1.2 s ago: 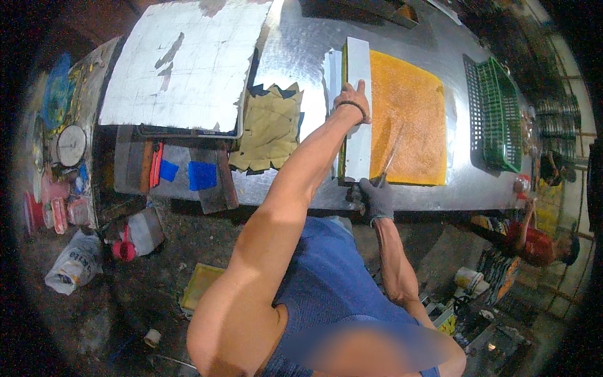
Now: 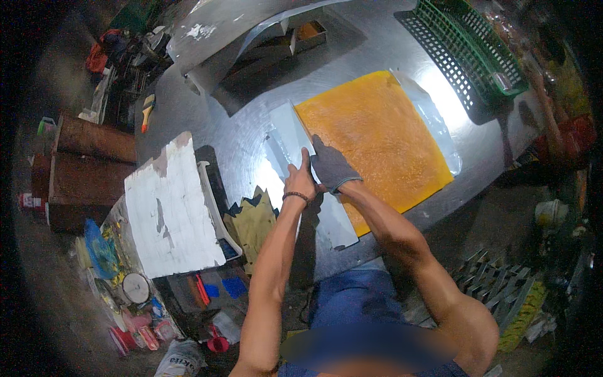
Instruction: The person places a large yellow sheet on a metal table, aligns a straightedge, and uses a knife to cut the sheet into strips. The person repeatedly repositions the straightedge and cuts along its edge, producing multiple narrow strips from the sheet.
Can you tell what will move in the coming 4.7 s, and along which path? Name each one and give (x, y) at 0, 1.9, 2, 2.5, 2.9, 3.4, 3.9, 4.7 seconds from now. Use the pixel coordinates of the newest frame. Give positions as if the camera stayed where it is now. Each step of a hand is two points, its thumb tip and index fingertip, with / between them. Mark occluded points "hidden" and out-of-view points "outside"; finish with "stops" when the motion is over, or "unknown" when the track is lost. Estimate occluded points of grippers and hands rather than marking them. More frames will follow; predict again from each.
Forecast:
flat metal straightedge: (315, 173) (307, 178) stops
long knife: (309, 135) (316, 160) (314, 155) (323, 169) (326, 177) (340, 201) (350, 221) (362, 242)
left hand: (324, 189)/(302, 149) (306, 188)/(299, 148) (308, 192)/(297, 149) (313, 193)/(295, 145) (312, 192)/(293, 145) (311, 189)/(292, 144) (311, 188)/(291, 145) (308, 185)/(290, 143)
right hand: (312, 159)/(316, 139) (320, 184)/(325, 171) (319, 185)/(325, 170) (332, 199)/(335, 190) (334, 207)/(336, 196) (345, 228)/(345, 214) (355, 247)/(354, 233) (366, 266)/(364, 244)

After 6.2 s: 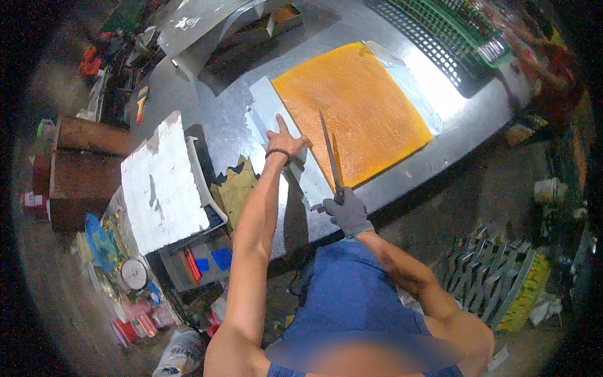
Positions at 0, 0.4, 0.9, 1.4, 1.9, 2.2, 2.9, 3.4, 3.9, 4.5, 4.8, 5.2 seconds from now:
flat metal straightedge: (290, 141) (314, 129) (315, 127) (316, 127) (318, 127) (319, 125) (318, 125) (321, 126) (312, 132) stops
long knife: (333, 162) (370, 149) (371, 148) (371, 148) (372, 148) (374, 148) (373, 149) (370, 141) (312, 97) (301, 88) (306, 96) (308, 98)
left hand: (306, 139)/(273, 114) (330, 131)/(298, 107) (335, 129)/(302, 108) (334, 128)/(302, 108) (336, 128)/(302, 105) (338, 128)/(305, 104) (337, 129)/(306, 103) (334, 133)/(305, 105) (324, 144)/(299, 111) (314, 147)/(299, 114) (309, 143)/(299, 110) (307, 144)/(299, 110)
right hand: (327, 201)/(335, 201) (351, 192)/(354, 198) (356, 189)/(358, 195) (357, 189)/(358, 196) (358, 189)/(362, 190) (358, 188)/(362, 191) (357, 184)/(359, 189) (364, 181)/(370, 182) (324, 124)/(326, 107) (305, 110)/(311, 95) (310, 117)/(315, 105) (312, 119)/(316, 107)

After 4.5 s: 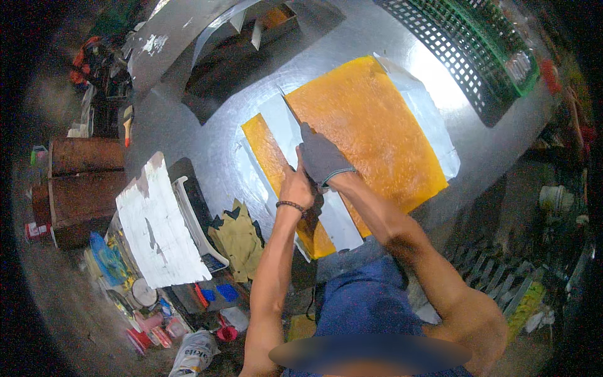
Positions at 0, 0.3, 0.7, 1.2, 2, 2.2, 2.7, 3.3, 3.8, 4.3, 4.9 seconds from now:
long knife: (298, 121) (304, 132) (306, 134) (304, 133) (316, 156) (330, 178) (335, 188) (339, 193) (353, 216) (371, 241) (360, 236)
left hand: (314, 187)/(297, 148) (309, 183)/(296, 145) (307, 184)/(296, 145) (305, 183)/(295, 145) (315, 187)/(291, 144) (314, 186)/(290, 142) (313, 185)/(288, 142) (309, 184)/(285, 141) stops
right hand: (303, 151)/(309, 128) (309, 160)/(315, 141) (312, 162)/(316, 143) (314, 165)/(318, 144) (327, 190)/(328, 176) (336, 204)/(338, 189) (342, 213)/(342, 199) (347, 226)/(348, 211) (362, 253)/(362, 229) (372, 263)/(371, 238) (372, 266)/(370, 241)

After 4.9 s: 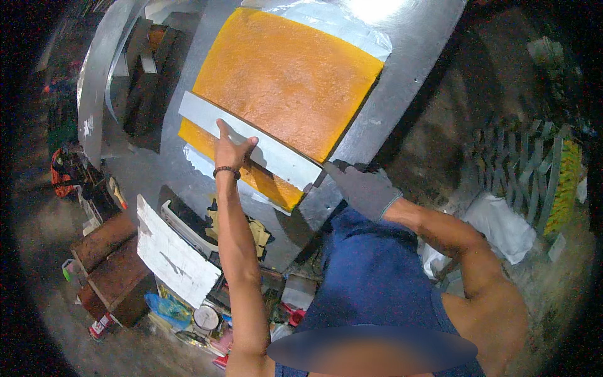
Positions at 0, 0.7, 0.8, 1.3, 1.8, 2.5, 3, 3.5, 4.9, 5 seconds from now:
flat metal straightedge: (247, 139) (250, 136) (250, 136) (247, 132) (264, 104) (264, 101) (266, 99) (267, 104) (262, 113) (261, 115)
long knife: (323, 166) (357, 177) (392, 192) (303, 120) (334, 85) (333, 85) (334, 87) (247, 76) (237, 83) (225, 80)
left hand: (256, 140)/(217, 122) (259, 137)/(217, 119) (260, 132)/(218, 119) (260, 120)/(216, 120) (281, 94)/(234, 94) (284, 92)/(236, 89) (287, 93)/(239, 83) (286, 107)/(238, 93) (262, 122)/(234, 96) (263, 124)/(237, 99)
right hand: (354, 192)/(337, 166) (399, 214)/(394, 194) (404, 212)/(403, 192) (325, 171)/(331, 156) (348, 140)/(354, 140) (346, 138)/(353, 142) (345, 140)/(352, 139) (276, 98)/(275, 78) (249, 100)/(251, 86) (245, 97)/(244, 84)

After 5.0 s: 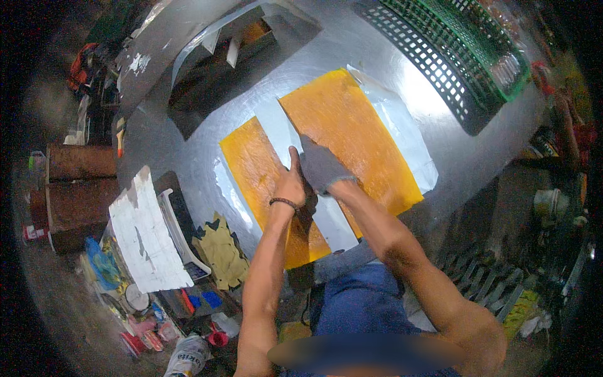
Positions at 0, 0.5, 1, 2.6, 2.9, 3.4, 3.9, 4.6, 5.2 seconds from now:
long knife: (296, 130) (300, 134) (312, 158) (343, 212) (344, 213) (356, 233) (362, 238) (363, 253) (356, 193)
left hand: (300, 184)/(291, 148) (299, 184)/(288, 148) (300, 189)/(286, 147) (306, 191)/(281, 146) (304, 188)/(281, 145) (306, 186)/(281, 141) (305, 185)/(282, 141) (306, 181)/(281, 140) (322, 166)/(283, 138)
right hand: (305, 159)/(308, 144) (308, 164)/(310, 147) (318, 185)/(321, 167) (347, 234)/(346, 217) (353, 244)/(351, 227) (363, 259)/(359, 238) (365, 264)/(365, 239) (371, 285)/(371, 267) (347, 238)/(356, 234)

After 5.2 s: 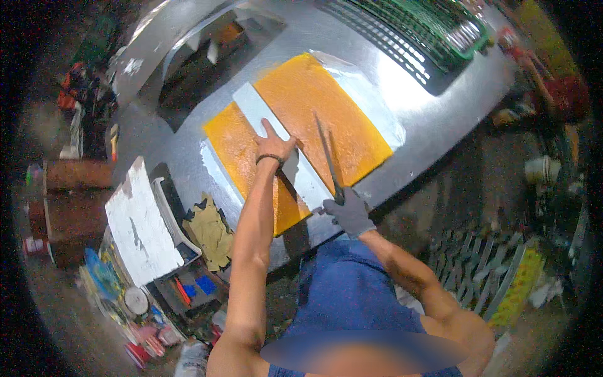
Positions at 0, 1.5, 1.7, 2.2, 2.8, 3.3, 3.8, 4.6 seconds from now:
flat metal straightedge: (282, 146) (308, 126) (307, 127) (307, 131) (300, 137) (299, 137) stops
long knife: (331, 160) (368, 142) (364, 142) (369, 116) (285, 88) (284, 85) (293, 98) (304, 114)
left hand: (297, 139)/(260, 119) (326, 128)/(288, 104) (325, 130)/(288, 104) (316, 139)/(283, 106) (310, 149)/(282, 115) (297, 146)/(283, 115) (295, 143)/(282, 114) (288, 150)/(279, 118)
right hand: (327, 204)/(336, 200) (360, 183)/(359, 187) (355, 187)/(358, 188) (379, 154)/(382, 137) (296, 110)/(297, 100) (292, 108)/(295, 97) (300, 116)/(303, 108) (310, 130)/(311, 120)

